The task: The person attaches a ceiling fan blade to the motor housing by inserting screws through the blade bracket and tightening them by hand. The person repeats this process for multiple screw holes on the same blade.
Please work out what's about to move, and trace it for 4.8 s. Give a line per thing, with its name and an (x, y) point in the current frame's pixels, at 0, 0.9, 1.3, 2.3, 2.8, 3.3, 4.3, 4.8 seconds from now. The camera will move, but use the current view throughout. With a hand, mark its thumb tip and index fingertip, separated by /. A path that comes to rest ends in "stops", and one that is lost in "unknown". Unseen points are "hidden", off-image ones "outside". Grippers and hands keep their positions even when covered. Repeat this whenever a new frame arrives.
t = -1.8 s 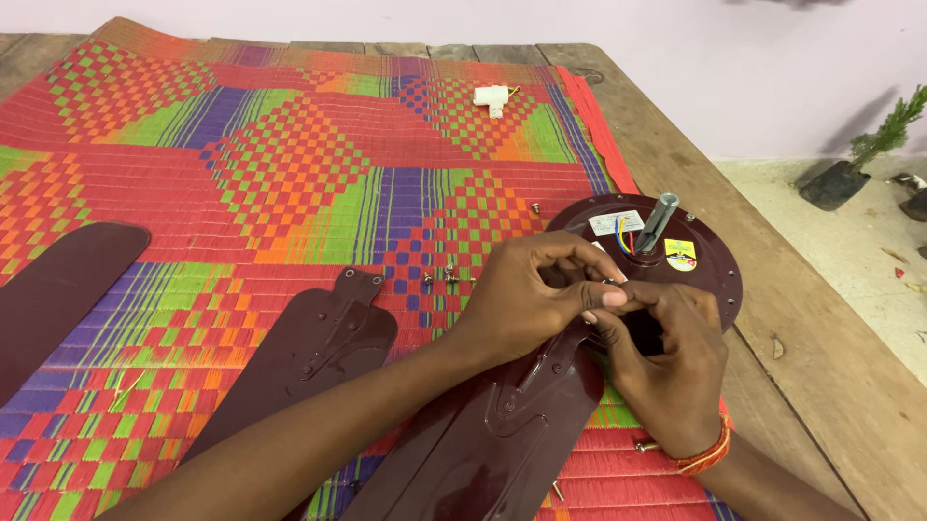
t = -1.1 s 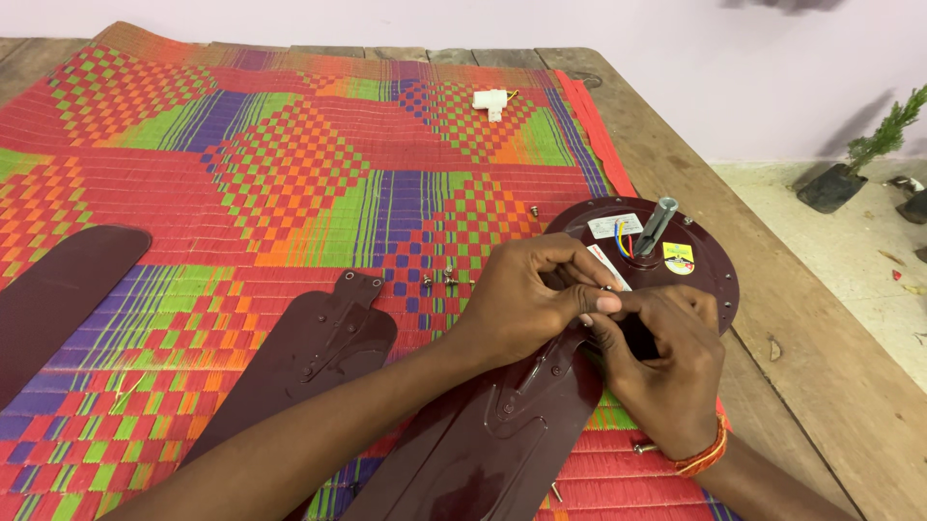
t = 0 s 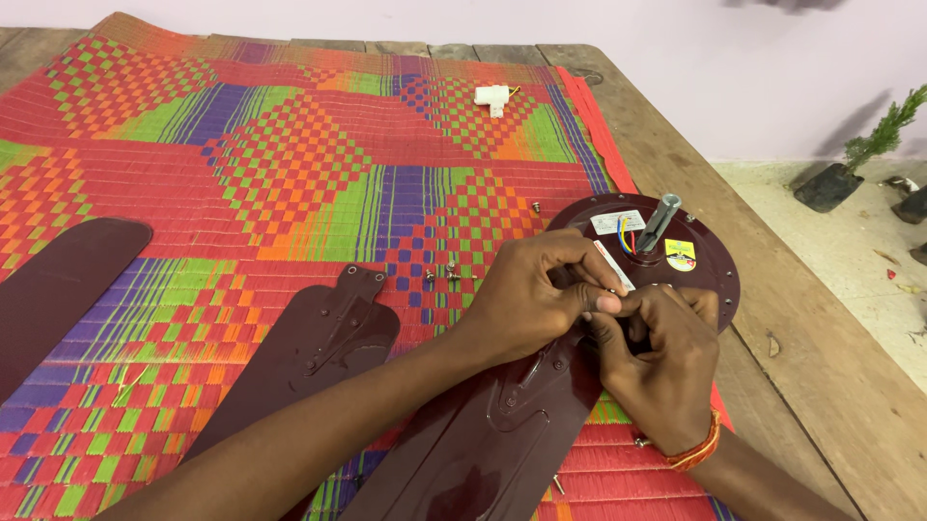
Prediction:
maroon fan blade with bracket: (485, 439) (481, 436) (480, 430) (483, 425) (487, 423) (485, 425) (498, 437) (507, 439)
small blue-ended metal screwdriver tool: hidden hidden hidden hidden (603, 278) (603, 279) (685, 259) (689, 255)
small silver screw: (589, 314) (584, 310) (584, 306) (577, 299) (579, 298) (593, 307) (622, 328) (622, 328)
left hand: (618, 300)/(614, 292) (601, 292)/(608, 292) (606, 294)/(605, 290) (593, 283)/(601, 283) (600, 284)/(603, 282) (594, 280)/(604, 269) (598, 295)/(609, 288) (607, 296)/(613, 295)
right hand: (594, 312)/(618, 318) (591, 309)/(616, 323) (588, 307)/(612, 318) (581, 300)/(600, 316) (581, 296)/(603, 310) (581, 298)/(600, 306) (662, 266)/(687, 276) (666, 263)/(692, 263)

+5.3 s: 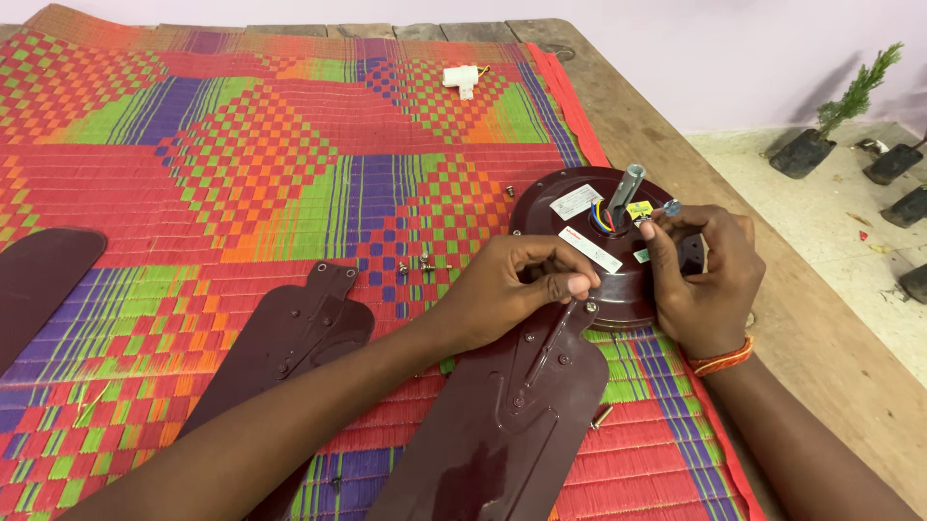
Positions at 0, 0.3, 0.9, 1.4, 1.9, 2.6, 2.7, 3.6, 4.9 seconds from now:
maroon round fan motor housing: (604, 245) (604, 246) (610, 239) (609, 241) (609, 240) (610, 245) (612, 245) (623, 247) (620, 245)
maroon fan blade with bracket: (500, 426) (501, 417) (510, 410) (513, 407) (512, 410) (513, 415) (515, 416) (518, 421) (521, 423)
small blue-ended metal screwdriver tool: (663, 213) (679, 209) (645, 229) (612, 272) (611, 277) (595, 285) hidden hidden hidden
left hand: (587, 287)/(593, 286) (586, 277)/(594, 278) (584, 272)/(595, 267) (583, 284)/(608, 250) (593, 293)/(626, 256) (595, 297)/(609, 274) (605, 301)/(606, 285) (593, 282)/(585, 277) (599, 283)/(617, 266)
right hand: (647, 225)/(667, 222) (653, 223)/(672, 221) (620, 257)/(643, 240) (597, 299)/(606, 289) (593, 300)/(606, 295) (596, 301)/(594, 296) (596, 304)/(592, 298) (598, 304)/(588, 295) (590, 301)/(596, 294)

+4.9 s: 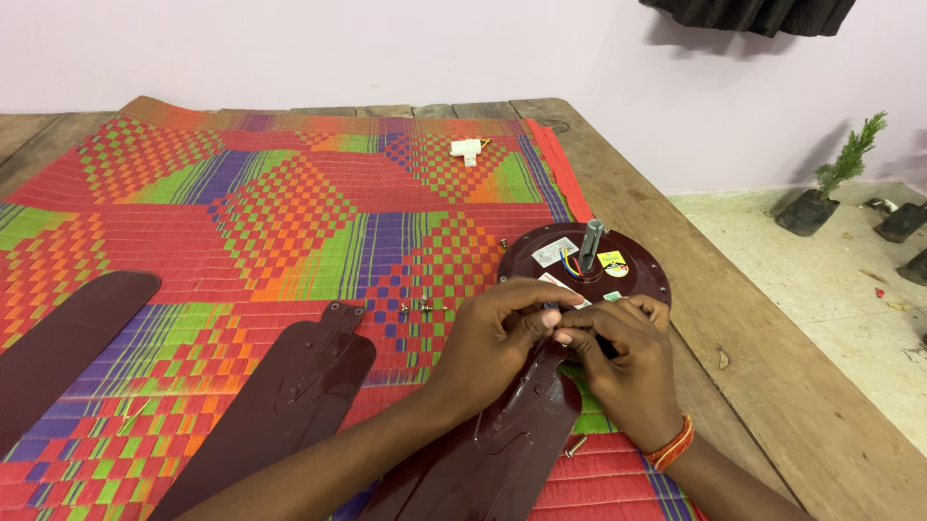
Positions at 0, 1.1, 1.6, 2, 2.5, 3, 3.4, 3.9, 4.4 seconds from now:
left hand: (558, 313)/(575, 298) (547, 315)/(560, 309) (541, 315)/(564, 311) (558, 318)/(564, 300) (555, 315)/(544, 306) (556, 315)/(546, 312) (535, 310)/(553, 296) (540, 313)/(558, 297) (551, 313)/(560, 294)

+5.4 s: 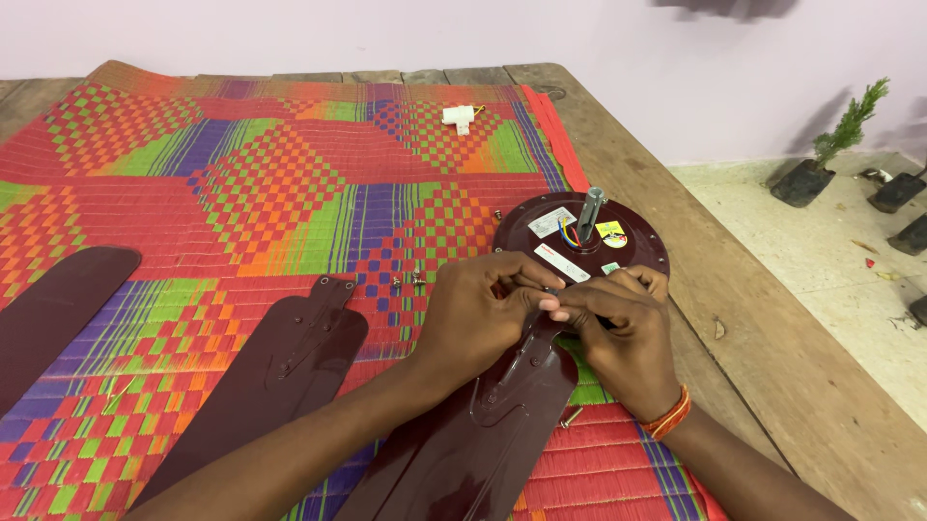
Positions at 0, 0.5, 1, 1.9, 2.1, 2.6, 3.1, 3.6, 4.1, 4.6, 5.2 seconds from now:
left hand: (542, 290)/(555, 282) (531, 282)/(556, 285) (530, 284)/(551, 287) (539, 295)/(539, 276) (542, 294)/(542, 279) (522, 280)/(537, 264) (537, 293)/(548, 285) (544, 298)/(560, 279) (545, 297)/(558, 281) (550, 309)/(548, 293) (542, 310)/(534, 295)
right hand: (562, 306)/(551, 304) (560, 310)/(554, 306) (555, 310)/(553, 310) (544, 310)/(550, 305) (545, 308)/(547, 298) (557, 306)/(548, 292) (559, 310)/(555, 302) (575, 304)/(570, 292) (570, 304)/(568, 297) (571, 308)/(563, 302) (563, 307)/(556, 303)

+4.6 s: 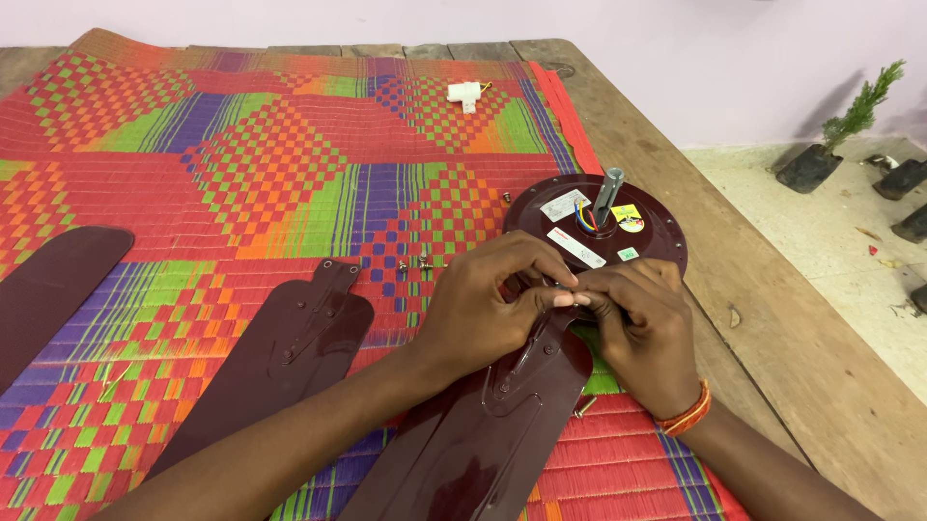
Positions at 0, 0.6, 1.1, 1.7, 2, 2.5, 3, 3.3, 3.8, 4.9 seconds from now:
maroon fan blade with bracket: (487, 421) (486, 431) (484, 432) (481, 429) (481, 424) (483, 424) (479, 429) (501, 431) (505, 431) (509, 411)
small blue-ended metal screwdriver tool: hidden hidden hidden hidden hidden (639, 227) (615, 239) (616, 237) (608, 245) (572, 259)
left hand: (568, 295)/(568, 279) (560, 296)/(552, 281) (541, 285)/(549, 283) (519, 268)/(538, 285) (529, 272)/(540, 274) (524, 269)/(540, 252) (522, 278)/(527, 275) (517, 285)/(526, 283) (518, 287)/(525, 289) (513, 284)/(524, 266)
right hand: (588, 295)/(580, 289) (580, 293)/(573, 290) (578, 296)/(565, 290) (573, 297)/(560, 288) (563, 294)/(558, 283) (660, 244)/(654, 241) (636, 248)/(635, 244) (633, 246)/(629, 246) (623, 256)/(620, 256) (593, 286)/(587, 263)

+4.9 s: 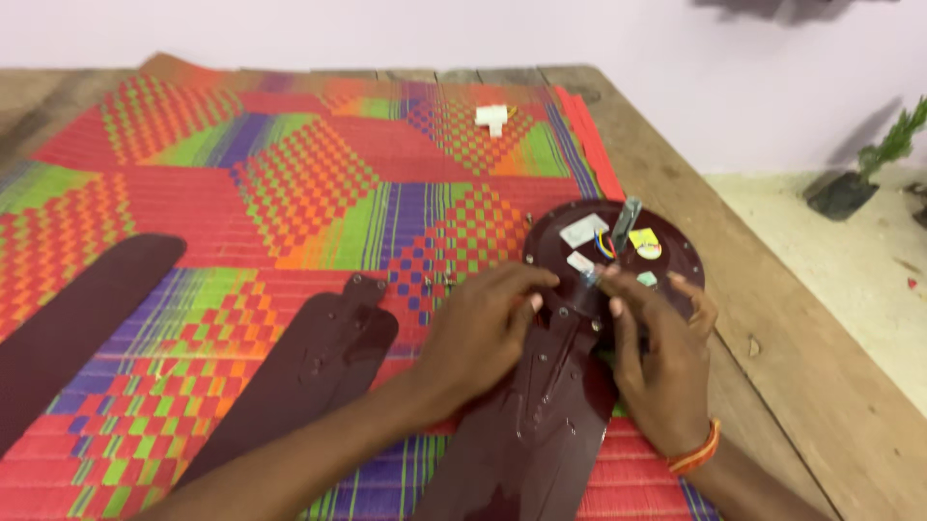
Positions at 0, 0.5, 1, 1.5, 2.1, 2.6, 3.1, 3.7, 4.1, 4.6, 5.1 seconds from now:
maroon fan blade with bracket: (524, 431) (525, 412) (436, 404) stops
small blue-ended metal screwdriver tool: (595, 279) (577, 305) (563, 312) (563, 312) (563, 312) (563, 312) (563, 312) (563, 312) (563, 312) (563, 312) hidden
left hand: (535, 301)/(547, 283) (548, 324)/(562, 286) (547, 325)/(563, 292) (544, 320)/(558, 292) (454, 326)/(447, 268) (424, 321)/(413, 272) (430, 322)/(425, 276) (434, 317)/(436, 291) (442, 327)/(444, 289) (446, 333)/(448, 291) (469, 335)/(481, 297)
right hand: (617, 307)/(611, 283) (602, 317)/(589, 301) (593, 314)/(589, 300) (592, 317)/(588, 293) (468, 359)/(478, 271) (444, 318)/(451, 260) (447, 307)/(448, 273) (453, 298)/(451, 288) (467, 303)/(462, 290) (476, 300)/(477, 300) (538, 277)/(531, 264)

